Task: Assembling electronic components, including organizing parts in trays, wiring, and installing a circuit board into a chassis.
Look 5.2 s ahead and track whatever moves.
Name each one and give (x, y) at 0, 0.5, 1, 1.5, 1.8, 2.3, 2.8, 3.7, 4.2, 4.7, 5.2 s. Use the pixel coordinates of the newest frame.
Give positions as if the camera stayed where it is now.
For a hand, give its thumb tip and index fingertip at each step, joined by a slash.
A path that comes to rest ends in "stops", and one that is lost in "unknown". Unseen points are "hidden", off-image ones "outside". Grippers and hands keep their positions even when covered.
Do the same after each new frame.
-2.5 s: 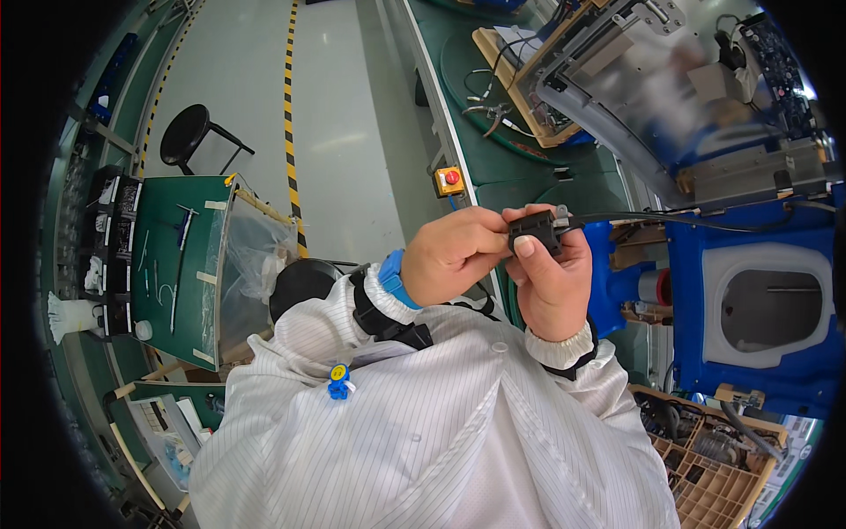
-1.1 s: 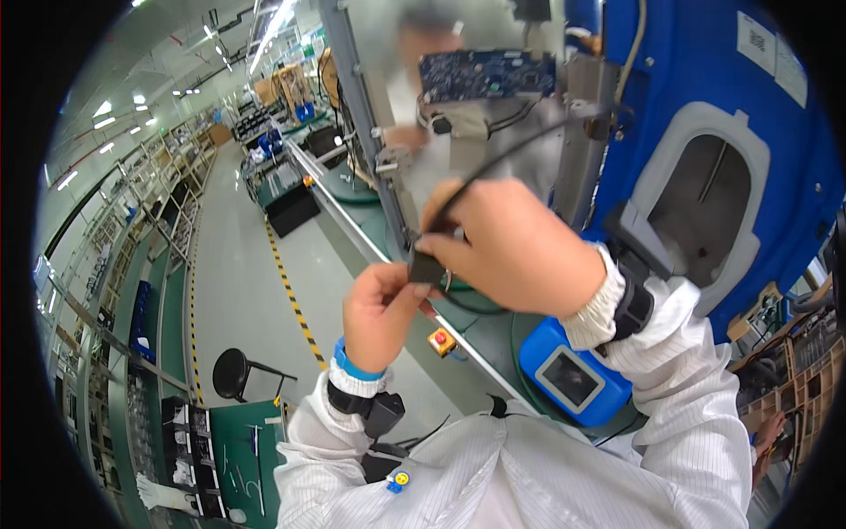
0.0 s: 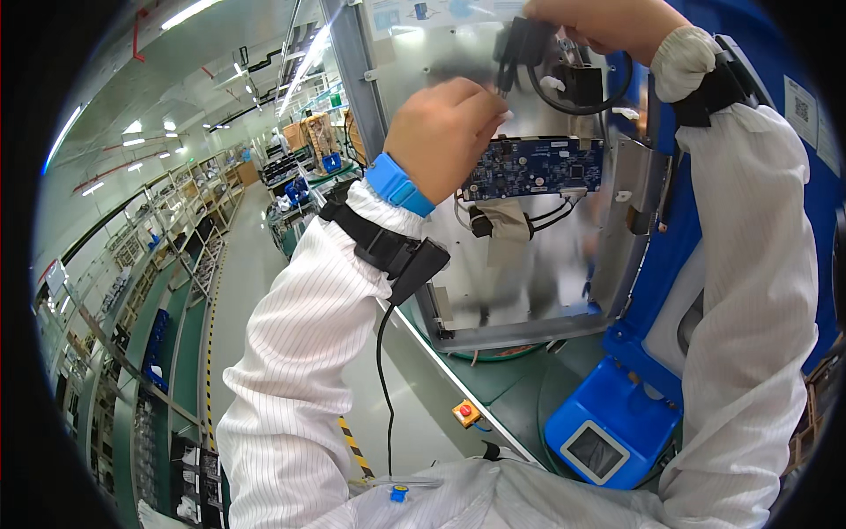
black cable with ferrite block: (529, 42) (515, 62) (514, 81) (504, 82) (509, 87) (512, 85) (513, 98) (513, 95) (514, 98) (515, 96) (509, 93)
left hand: (494, 117)/(497, 107) (494, 117)/(492, 108) (498, 125)/(487, 120) (505, 121)/(482, 122) (510, 129)/(489, 130) (513, 124)/(494, 126) (525, 90)/(523, 60) (544, 83)/(485, 80) (526, 82)/(513, 66) (525, 57)/(521, 57) (520, 38)/(511, 39)
right hand: (543, 12)/(570, 26) (518, 35)/(543, 46) (519, 57)/(543, 55) (504, 55)/(536, 62) (508, 57)/(537, 63) (517, 55)/(547, 69) (546, 72)/(525, 63) (544, 57)/(527, 52) (540, 56)/(530, 57) (555, 66)/(564, 93) (565, 76)/(545, 94)

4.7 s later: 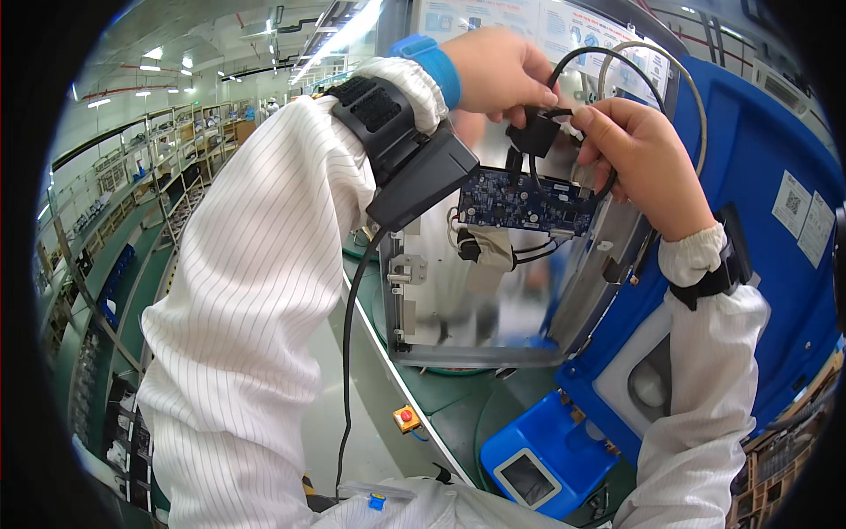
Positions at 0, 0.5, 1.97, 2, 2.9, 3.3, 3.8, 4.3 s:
black cable with ferrite block: (534, 132) (529, 128) (517, 126) (518, 126) (526, 125) (526, 127) (541, 126) (543, 122)
left hand: (553, 100)/(548, 98) (554, 82)/(545, 79) (559, 72)/(549, 79) (559, 73)/(549, 81) (521, 72)/(503, 30) (414, 317)/(399, 267) (403, 357)/(402, 331) (397, 379)/(400, 347)
right hand: (579, 117)/(578, 141) (584, 127)/(560, 137) (571, 127)/(553, 145) (577, 130)/(553, 148) (588, 159)/(587, 153) (550, 192)/(544, 174) (550, 185)/(544, 170) (560, 177)/(564, 173)

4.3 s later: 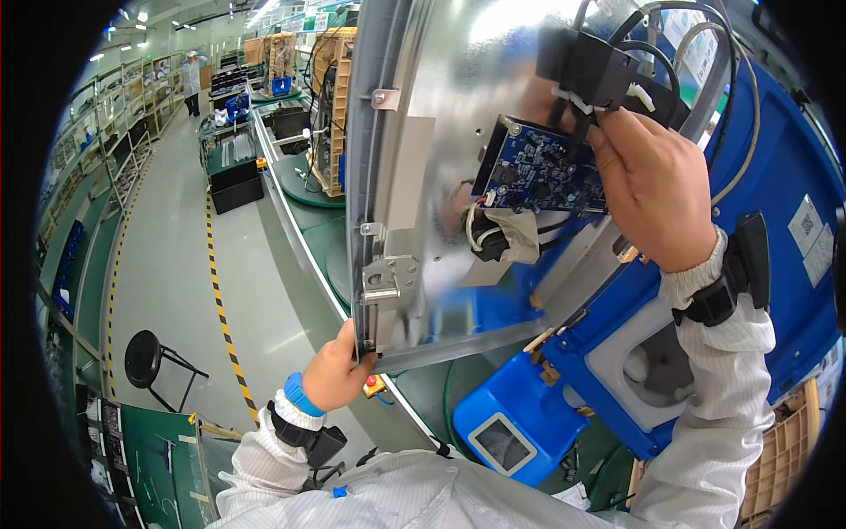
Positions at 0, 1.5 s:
metal chassis door with circuit board: (500, 165) (475, 161)
left hand: (370, 357)/(372, 319) (369, 369)/(370, 343)
right hand: (606, 139)/(610, 136) (635, 108)/(644, 87)

